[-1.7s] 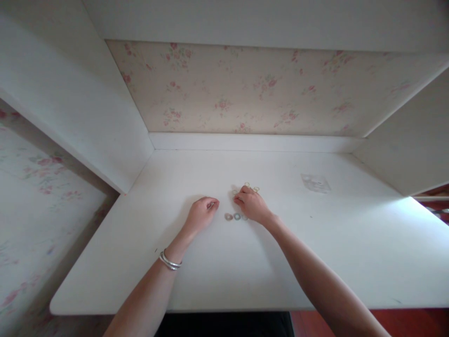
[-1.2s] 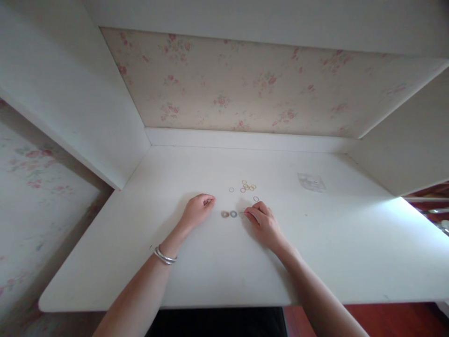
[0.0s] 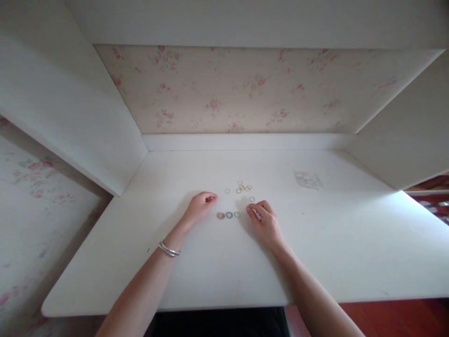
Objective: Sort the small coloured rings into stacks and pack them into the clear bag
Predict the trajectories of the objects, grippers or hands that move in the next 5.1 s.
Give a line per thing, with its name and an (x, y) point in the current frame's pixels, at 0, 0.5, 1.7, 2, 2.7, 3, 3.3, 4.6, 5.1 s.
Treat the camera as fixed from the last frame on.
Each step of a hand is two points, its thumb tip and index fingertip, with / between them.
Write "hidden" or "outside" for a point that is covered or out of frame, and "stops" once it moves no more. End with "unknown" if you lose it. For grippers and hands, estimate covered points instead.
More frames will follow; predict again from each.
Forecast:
pale green ring: (227, 191) (228, 192) (238, 214) stops
dark purple ring: (252, 199) (252, 199) (252, 199) (252, 199) (228, 215) (228, 215) (230, 215) (230, 215) hidden
dark purple ring: (239, 191) (239, 191) (239, 191) (239, 191) (239, 191) (239, 191) (239, 191) (229, 208) (232, 215)
left hand: (217, 199)/(219, 198) (228, 195)/(229, 197) (231, 201)/(231, 202) (214, 201)/(213, 202) (213, 203)/(213, 205) (212, 203)/(213, 205) (212, 203)/(213, 204) (229, 209)/(230, 211) (232, 214)/(233, 217)
right hand: (250, 210)/(246, 210) (246, 215)/(243, 213) (256, 204)/(252, 205) (254, 208)/(251, 200) (233, 216)/(231, 217) (232, 216)/(229, 218) (234, 215)/(232, 215) (254, 201)/(251, 201) (255, 201)/(251, 202)

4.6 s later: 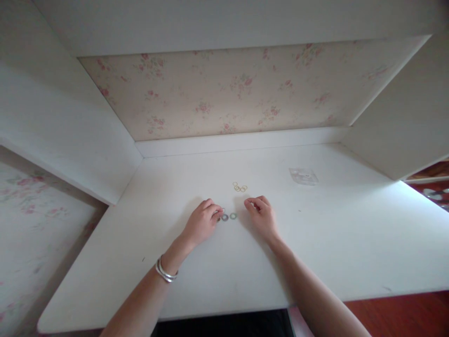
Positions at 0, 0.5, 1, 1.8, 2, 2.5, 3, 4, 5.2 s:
yellow ring: (246, 187) (246, 187) (246, 187) (247, 189) (246, 189) (243, 208) (240, 215) (239, 215) hidden
yellow ring: hidden hidden hidden hidden hidden (242, 192) (242, 192) (241, 213) (239, 215)
left hand: (222, 211)/(224, 214) (225, 217)/(227, 219) (217, 210)/(218, 210) (203, 205)/(205, 205) stops
right hand: (247, 202)/(244, 202) (248, 202)/(245, 203) (250, 201)/(247, 202) (247, 194)/(245, 195) (247, 194)/(246, 196) (244, 209)/(242, 209) (243, 213)/(240, 214) (247, 213)/(244, 213) (243, 218)/(238, 217)

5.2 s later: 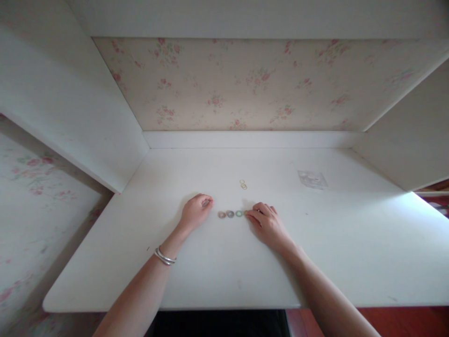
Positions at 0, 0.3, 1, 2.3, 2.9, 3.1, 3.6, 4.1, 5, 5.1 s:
yellow ring: (244, 186) (244, 186) (244, 186) (242, 188) (245, 193) (247, 207) (248, 212) (247, 212) (247, 212) hidden
yellow ring: (243, 187) (243, 187) hidden (243, 190) (243, 191) (243, 191) (243, 191) (243, 191) (248, 204) (246, 211)
left hand: (212, 201)/(213, 201) (213, 201)/(213, 201) (244, 189)/(245, 189) (243, 189)/(242, 193) (246, 194)/(245, 197) (247, 205)/(248, 211) (251, 212)/(249, 217) (220, 199)/(221, 200) (207, 205)/(209, 206) (206, 205)/(209, 206)
right hand: (250, 216)/(245, 215) (251, 216)/(245, 215) (268, 200)/(263, 201) (265, 203)/(259, 203) (265, 203)/(259, 203) (265, 202)/(259, 203) (265, 203)/(259, 203) (262, 205)/(257, 205) (250, 203)/(247, 205) (250, 209)/(247, 211)

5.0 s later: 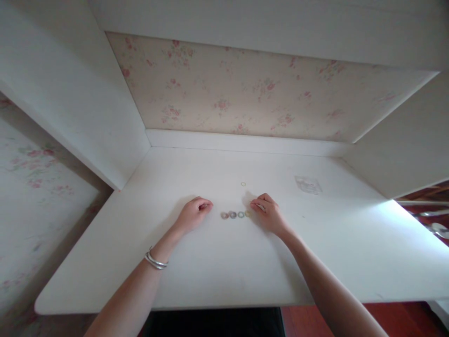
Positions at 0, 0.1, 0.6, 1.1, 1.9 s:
yellow ring: (250, 205) (248, 213) (247, 214) (248, 214) hidden
yellow ring: (243, 183) (243, 183) (243, 183) (244, 183) (249, 214)
right hand: (252, 204)/(249, 207) (253, 211)/(249, 212) (252, 215)/(248, 216) (247, 190)/(244, 186) (253, 215)/(249, 215)

